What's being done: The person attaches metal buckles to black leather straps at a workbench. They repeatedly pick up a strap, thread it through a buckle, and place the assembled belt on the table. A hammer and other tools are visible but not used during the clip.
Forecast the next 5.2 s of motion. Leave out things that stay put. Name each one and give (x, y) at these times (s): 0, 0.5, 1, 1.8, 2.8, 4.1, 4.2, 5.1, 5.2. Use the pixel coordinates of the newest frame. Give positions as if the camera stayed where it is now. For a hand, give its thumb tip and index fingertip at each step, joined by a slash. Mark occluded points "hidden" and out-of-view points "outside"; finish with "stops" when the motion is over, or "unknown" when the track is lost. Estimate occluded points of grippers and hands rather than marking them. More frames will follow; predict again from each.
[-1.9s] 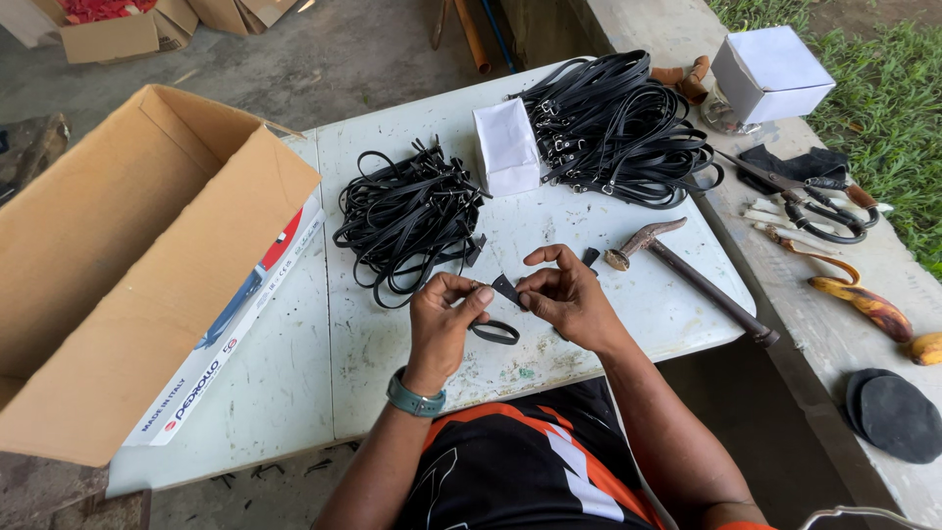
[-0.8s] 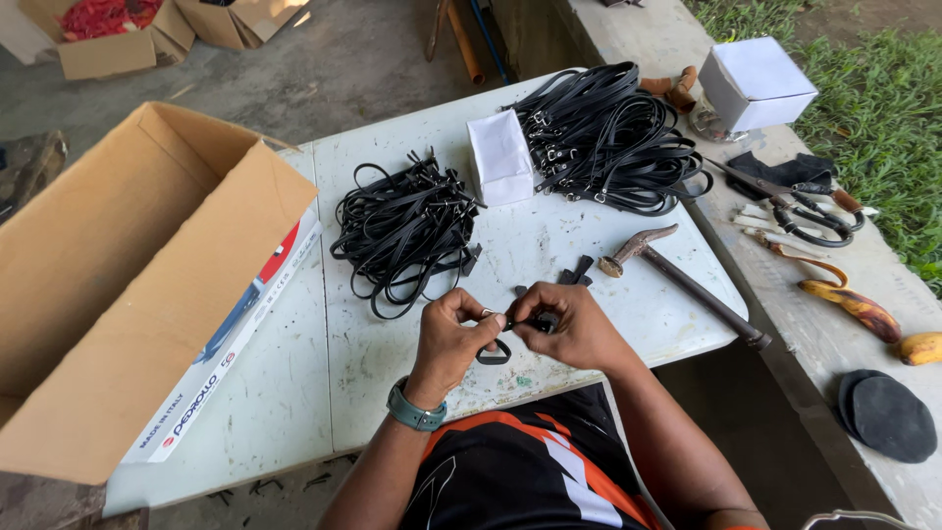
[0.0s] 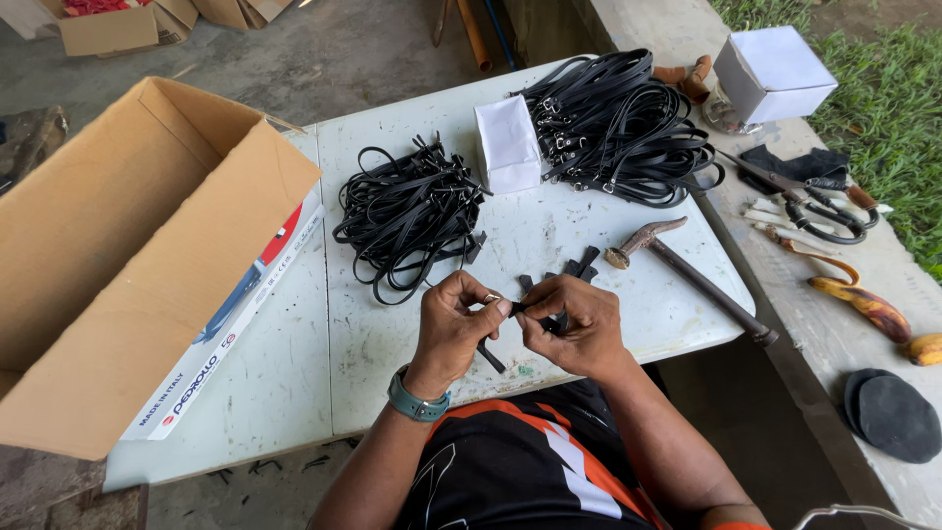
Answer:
black leather strap with buckle: (489, 355) (510, 341) (520, 360) (534, 359) (517, 342) (507, 360) (449, 344) hidden hidden
short black tab: (517, 308) (525, 302) (522, 319) (521, 313) (520, 316) (499, 317) (453, 299) hidden hidden
left hand: (506, 306)/(493, 306) (515, 311)/(512, 307) (511, 332)/(510, 310) (512, 326)/(510, 308) (517, 332)/(514, 308) (502, 325)/(491, 302) (457, 313)/(443, 287) (451, 300)/(441, 284) (451, 306)/(440, 290)
right hand: (522, 318)/(537, 317) (530, 307)/(548, 311) (528, 329)/(546, 332) (522, 322)/(540, 318) (530, 327)/(543, 319) (551, 336)/(557, 311) (589, 309)/(595, 292) (605, 175)/(588, 159) (602, 173)/(592, 167)

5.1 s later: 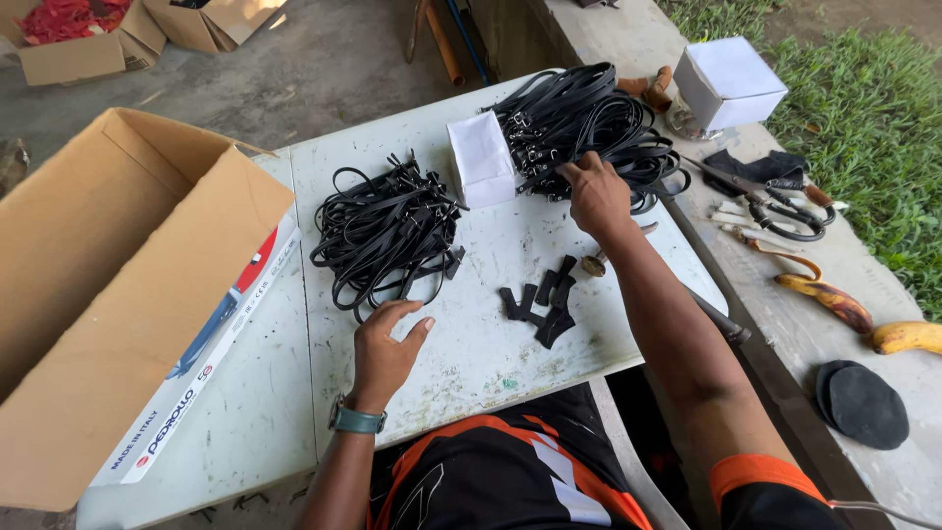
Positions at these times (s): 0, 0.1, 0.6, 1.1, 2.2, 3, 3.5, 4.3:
black leather strap with buckle: hidden (577, 182) (534, 332) (451, 360) (455, 367) (447, 380) (457, 393) (461, 356)
short black tab: hidden hidden hidden hidden (479, 294) (482, 304) (484, 328) (483, 309)
left hand: (429, 321)/(419, 305) (429, 326)/(418, 311) (454, 287)/(464, 281) (476, 305)/(477, 295) (459, 302)/(455, 296) (466, 308)/(458, 307) (474, 330)/(464, 328) (471, 302)/(475, 287)
right hand: (577, 186)/(559, 172) (573, 185)/(564, 179) (545, 249)/(544, 240) (511, 269)/(512, 265) (501, 307)/(500, 304) (497, 336)/(501, 312) (496, 342)/(498, 337) (485, 324)/(500, 317)

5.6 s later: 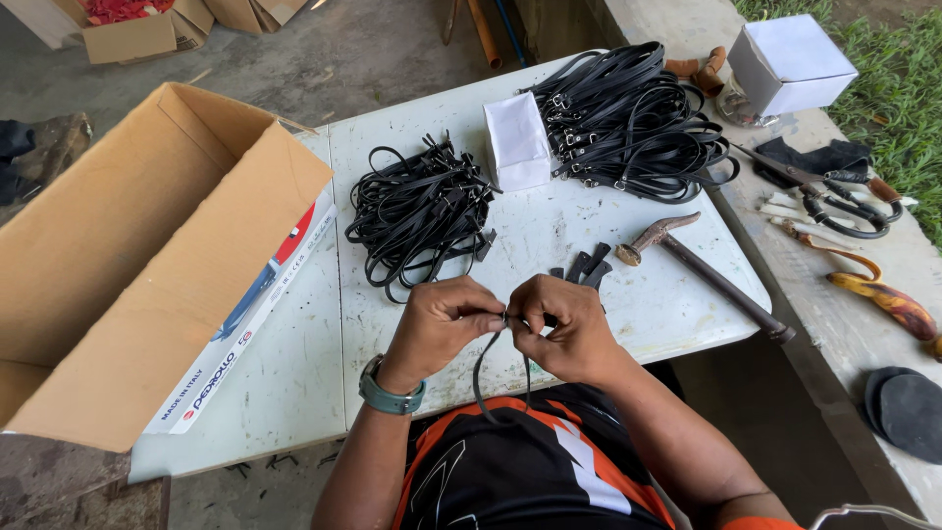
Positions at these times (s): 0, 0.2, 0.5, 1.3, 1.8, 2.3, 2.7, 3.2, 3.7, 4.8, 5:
black leather strap with buckle: (502, 368) (502, 308) (509, 339) (518, 361) (520, 357) (525, 360) (533, 350) (517, 350) (528, 382) (541, 366) (521, 361)
short black tab: (511, 315) (515, 305) (531, 309) (533, 306) (517, 311) (529, 317) (533, 305) (540, 307) (541, 320) stops
left hand: (498, 326)/(497, 313) (503, 315)/(500, 295) (504, 327)/(505, 310) (506, 324)/(502, 299) (508, 328)/(504, 311) (508, 337)/(507, 317) (506, 317)/(502, 297) (513, 319)/(510, 300) (508, 326)/(509, 304) (518, 327)/(517, 308) (514, 333)/(514, 313)
right hand: (517, 327)/(543, 326) (516, 315)/(537, 308) (521, 319)/(549, 305) (522, 313)/(551, 302) (522, 317)/(551, 308) (521, 325)/(555, 312) (520, 320)/(532, 304) (525, 314)/(531, 304) (530, 337)/(540, 316) stops

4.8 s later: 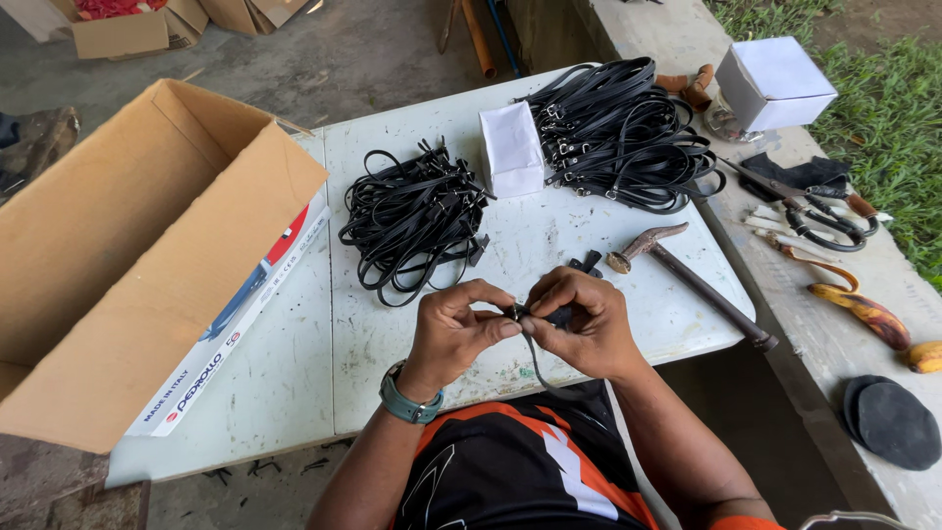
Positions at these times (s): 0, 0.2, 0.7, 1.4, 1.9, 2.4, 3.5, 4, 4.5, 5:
black leather strap with buckle: (537, 361) (518, 356) (532, 385) (521, 369) (529, 387) (534, 369) (522, 360) (535, 359) (534, 352) (545, 378)
right hand: (527, 329)/(542, 321) (529, 328)/(541, 317) (530, 327)/(543, 323) (526, 338)/(533, 321) (528, 339)/(538, 331) (528, 336)/(537, 329) (523, 327)/(526, 309) (529, 321)/(531, 304) (529, 317)/(538, 297) (527, 326)/(533, 312)

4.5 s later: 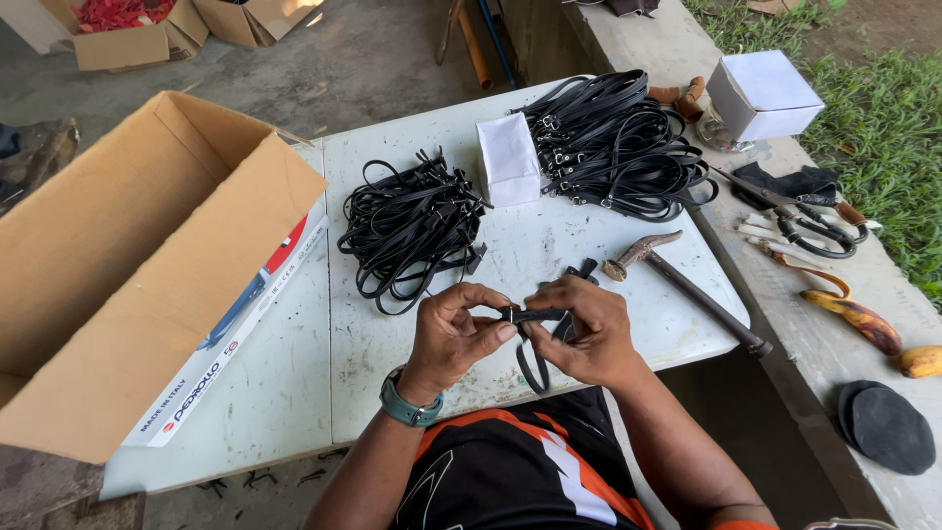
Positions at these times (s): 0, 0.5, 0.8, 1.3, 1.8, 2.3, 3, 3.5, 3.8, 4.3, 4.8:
black leather strap with buckle: (531, 359) (542, 385) (536, 374) (518, 362) (520, 376) (522, 357) (536, 376) (539, 377) (516, 356) (499, 362) (509, 363)
short black tab: (534, 315) (526, 328) (522, 328) (531, 319) (529, 321) (525, 319) (525, 316) (517, 321) (524, 317) (511, 323) (504, 322)
left hand: (506, 327)/(503, 305) (504, 339)/(507, 318) (505, 341)/(508, 324) (510, 332)/(511, 313) (509, 334)/(507, 314) (505, 334)/(504, 316) (495, 331)/(494, 312) (500, 331)/(501, 316) (504, 329)/(506, 309) (506, 335)/(505, 314) (500, 337)/(497, 314)
right hand: (526, 325)/(535, 305) (524, 334)/(530, 320) (526, 334)/(532, 321) (522, 330)/(528, 315) (513, 320)/(518, 318) (517, 327)/(521, 323) (522, 331)/(520, 306) (517, 332)/(518, 322) (524, 331)/(526, 311) (521, 339)/(521, 314) (516, 342)/(519, 312)

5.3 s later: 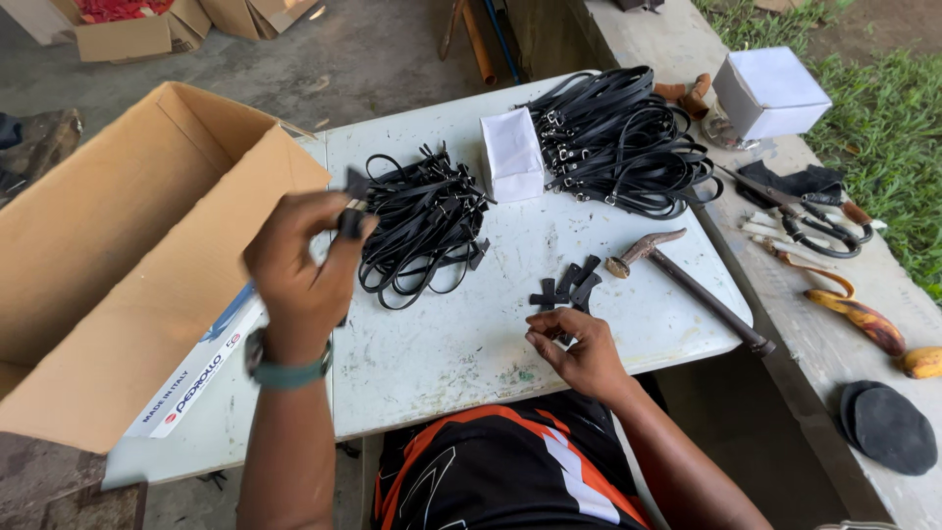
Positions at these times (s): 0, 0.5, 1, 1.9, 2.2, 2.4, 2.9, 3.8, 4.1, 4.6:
black leather strap with buckle: hidden hidden hidden (612, 183) (582, 192) (518, 278) (493, 324) (443, 359) (453, 356) (474, 352)
black leather strap with buckle: hidden hidden hidden hidden hidden (549, 273) (510, 309) (504, 254) stops
short black tab: hidden hidden hidden (537, 300) (537, 300) hidden hidden (532, 289) (515, 295) (505, 304)
left hand: (361, 222)/(340, 204) (460, 295)/(452, 275) (405, 284)/(404, 277) (392, 299)/(377, 276) (440, 298)/(430, 283) (490, 288)/(477, 266) (500, 274)/(501, 265) (465, 308)/(466, 298) (480, 303)/(470, 300) (493, 304)/(482, 307)
right hand: (531, 337)/(533, 324) (495, 289)/(493, 269) (487, 255)/(485, 245) (598, 192)/(592, 189) (567, 203)/(577, 194) (542, 236)/(547, 234) (502, 292)/(501, 257) (540, 293)/(547, 284) (528, 296)/(528, 289) (512, 311)/(524, 294)

